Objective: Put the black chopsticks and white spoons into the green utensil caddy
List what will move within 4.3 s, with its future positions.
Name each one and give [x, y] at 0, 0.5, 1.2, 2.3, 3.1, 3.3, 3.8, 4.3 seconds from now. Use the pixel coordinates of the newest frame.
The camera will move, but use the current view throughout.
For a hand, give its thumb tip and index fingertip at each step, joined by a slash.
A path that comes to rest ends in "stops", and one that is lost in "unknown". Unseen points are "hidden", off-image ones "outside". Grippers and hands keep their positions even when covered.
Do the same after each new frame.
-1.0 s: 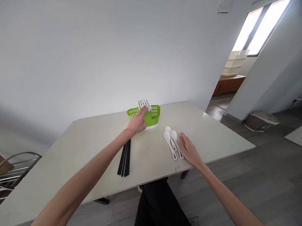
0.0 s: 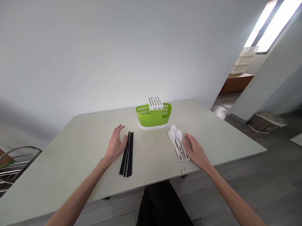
pair of black chopsticks: [125, 154] [125, 154] [120, 157] [95, 157] [149, 167] [147, 162] [145, 143] [140, 135]
left hand: [126, 135]/[125, 127] [122, 156]/[118, 146] [120, 156]/[117, 152] [93, 161]/[94, 162] [143, 180]/[145, 186] [138, 177]/[137, 189] [134, 153]/[132, 164] [130, 145]/[129, 155]
right hand: [184, 142]/[184, 133] [183, 142]/[182, 134] [183, 142]/[181, 135] [184, 142]/[183, 136] [152, 149]/[151, 160] [149, 146]/[150, 158] [157, 127]/[154, 133] [145, 124]/[145, 131]

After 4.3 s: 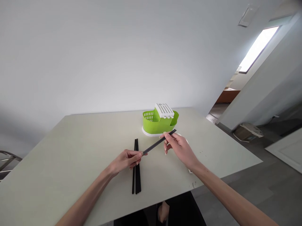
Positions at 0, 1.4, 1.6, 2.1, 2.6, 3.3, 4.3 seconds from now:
pair of black chopsticks: [156, 144] [151, 108] [151, 110] [154, 106] stops
pair of black chopsticks: [135, 166] [135, 166] [135, 166] [135, 166] [135, 166] [119, 162] [169, 144]
left hand: [144, 155]/[141, 166] [129, 142]/[129, 147] [129, 142]/[129, 148] [129, 143]/[129, 149] [138, 151]/[132, 153] [124, 151]/[119, 156] [160, 130]/[158, 136]
right hand: [166, 133]/[161, 139] [149, 96]/[153, 100] [149, 99]/[153, 101] [161, 98]/[159, 94] [199, 141]/[196, 139] [203, 146]/[201, 144] [171, 155]/[158, 154]

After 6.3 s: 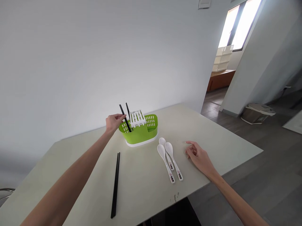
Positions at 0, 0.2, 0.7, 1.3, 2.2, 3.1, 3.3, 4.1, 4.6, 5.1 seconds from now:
pair of black chopsticks: [116, 184] [116, 184] [116, 184] [95, 182] [110, 162] [122, 168] [95, 148] [121, 118] stops
left hand: [128, 116]/[125, 117] [128, 116]/[126, 117] [118, 144]/[114, 145] [97, 185]/[102, 185] [116, 168]/[116, 166] [118, 166]/[122, 166] [96, 147]/[100, 146] [123, 120]/[122, 121] [124, 120]/[122, 121] [107, 142]/[108, 144]
right hand: [187, 148]/[185, 144] [187, 148]/[186, 144] [189, 149]/[188, 144] [188, 149]/[188, 145] [150, 181]/[145, 175] [146, 180]/[141, 174] [177, 158]/[173, 149] [192, 151]/[189, 149] [191, 151]/[189, 149] [190, 153]/[188, 151]

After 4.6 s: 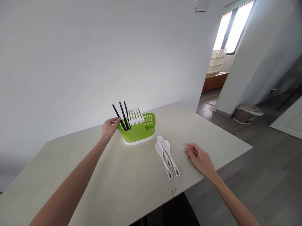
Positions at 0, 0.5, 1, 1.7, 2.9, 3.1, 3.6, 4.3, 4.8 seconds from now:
white plastic spoon: [170, 157] [170, 157] [172, 158] [140, 124] [118, 127] [120, 125] stops
white plastic spoon: [163, 159] [163, 159] [163, 159] [163, 159] [163, 159] [163, 159] [163, 159] [162, 161] [134, 163]
left hand: [121, 119]/[119, 120] [103, 141]/[105, 143] [100, 145]/[105, 148] [101, 148]/[106, 151] [103, 151]/[107, 153] [103, 151]/[107, 153] [105, 150]/[108, 152] stops
right hand: [187, 148]/[186, 147] [186, 150]/[184, 149] [165, 147]/[169, 150] [138, 110]/[148, 115] [115, 130]/[118, 129] [114, 136]/[115, 134] [165, 144]/[157, 145] [158, 151]/[162, 150] [133, 149]/[139, 154]

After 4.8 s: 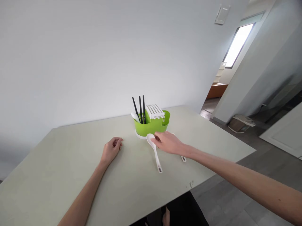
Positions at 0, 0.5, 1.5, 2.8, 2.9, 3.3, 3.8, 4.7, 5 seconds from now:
white plastic spoon: [155, 151] [141, 111] [135, 119] stops
white plastic spoon: [181, 154] [181, 154] [181, 154] [179, 149] [179, 149] [168, 147] [155, 145] [149, 110] [143, 116]
right hand: [153, 139]/[159, 144] [140, 103]/[145, 106] [139, 125]/[141, 123] [175, 138]/[174, 140] [174, 138]/[175, 140] [173, 138]/[170, 141] [166, 142]/[160, 141] [156, 115]/[151, 109] [154, 117]/[150, 120]

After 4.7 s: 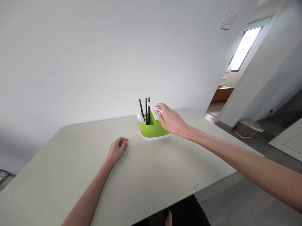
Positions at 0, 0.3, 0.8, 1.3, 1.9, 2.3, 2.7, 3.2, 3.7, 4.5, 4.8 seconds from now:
green utensil caddy: [155, 126] [155, 126] [155, 126] [155, 126] [155, 126] [157, 124] [159, 124] [171, 119] [180, 117] stops
white plastic spoon: [156, 110] [150, 116] [148, 119] [146, 123] [151, 121] stops
left hand: [128, 139]/[128, 142] [127, 139]/[128, 143] [127, 139]/[127, 143] [127, 140]/[128, 143] [127, 139]/[127, 143] [128, 138]/[127, 142] [127, 140]/[127, 144] [127, 140]/[127, 144] [127, 141]/[127, 144] [127, 142]/[126, 144] [127, 148]/[126, 151]
right hand: [162, 115]/[157, 110] [160, 117]/[156, 120] [146, 128]/[145, 125] [150, 123]/[149, 123] [175, 133]/[169, 124] [174, 140]/[165, 128] [178, 137]/[169, 126] [189, 134]/[182, 121] [190, 131]/[190, 118] [171, 149]/[170, 140] [172, 152]/[170, 142]

